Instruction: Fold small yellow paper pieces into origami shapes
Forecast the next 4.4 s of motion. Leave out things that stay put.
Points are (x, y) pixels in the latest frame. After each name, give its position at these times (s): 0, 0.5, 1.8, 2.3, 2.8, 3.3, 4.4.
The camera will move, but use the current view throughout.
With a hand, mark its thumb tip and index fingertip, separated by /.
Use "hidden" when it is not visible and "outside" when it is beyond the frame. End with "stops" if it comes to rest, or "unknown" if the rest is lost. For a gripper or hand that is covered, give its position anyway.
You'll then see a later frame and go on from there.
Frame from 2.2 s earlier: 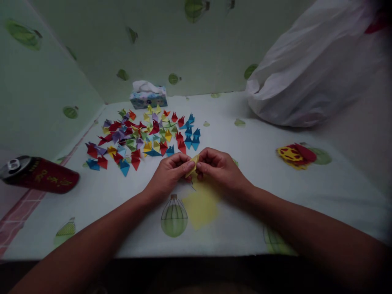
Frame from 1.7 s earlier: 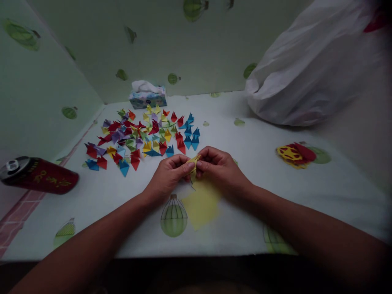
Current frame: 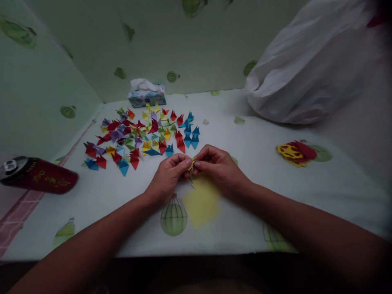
small folded yellow origami paper: (192, 167) (191, 166) (192, 164) (192, 163) (192, 162) (194, 162) (191, 156)
left hand: (195, 160)/(193, 166) (196, 162)/(191, 166) (195, 162)/(190, 165) (194, 161)/(191, 165) (198, 162)/(193, 168) (195, 160)/(191, 166) (176, 145)/(180, 146)

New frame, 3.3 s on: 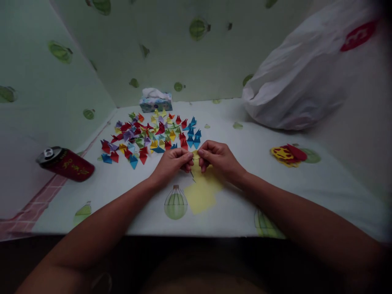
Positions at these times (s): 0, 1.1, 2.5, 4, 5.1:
left hand: (196, 154)/(192, 160) (181, 140)/(184, 143) (191, 152)/(189, 153) (193, 154)/(190, 151) (193, 158)/(194, 158)
right hand: (196, 151)/(202, 156) (196, 151)/(201, 155) (190, 159)/(195, 164) (194, 153)/(196, 164) (195, 157)/(198, 161)

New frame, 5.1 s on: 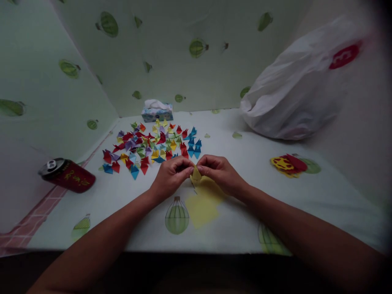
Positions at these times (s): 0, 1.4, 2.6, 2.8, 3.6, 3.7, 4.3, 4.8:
left hand: (194, 169)/(195, 170) (194, 170)/(195, 172) (196, 168)/(194, 172) (195, 167)/(193, 172) (191, 162)/(190, 168) (191, 159)/(191, 168) (194, 164)/(192, 169) (192, 165)/(191, 161)

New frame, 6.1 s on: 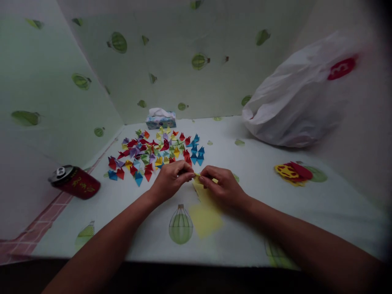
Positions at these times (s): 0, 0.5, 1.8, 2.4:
small folded yellow origami paper: (198, 180) (196, 182) (202, 173) (201, 172)
red drink can: (77, 182) (77, 182) (74, 186) (142, 264)
left hand: (193, 173)/(191, 176) (196, 174)/(188, 170) (90, 185)/(57, 181) (156, 288)/(122, 228)

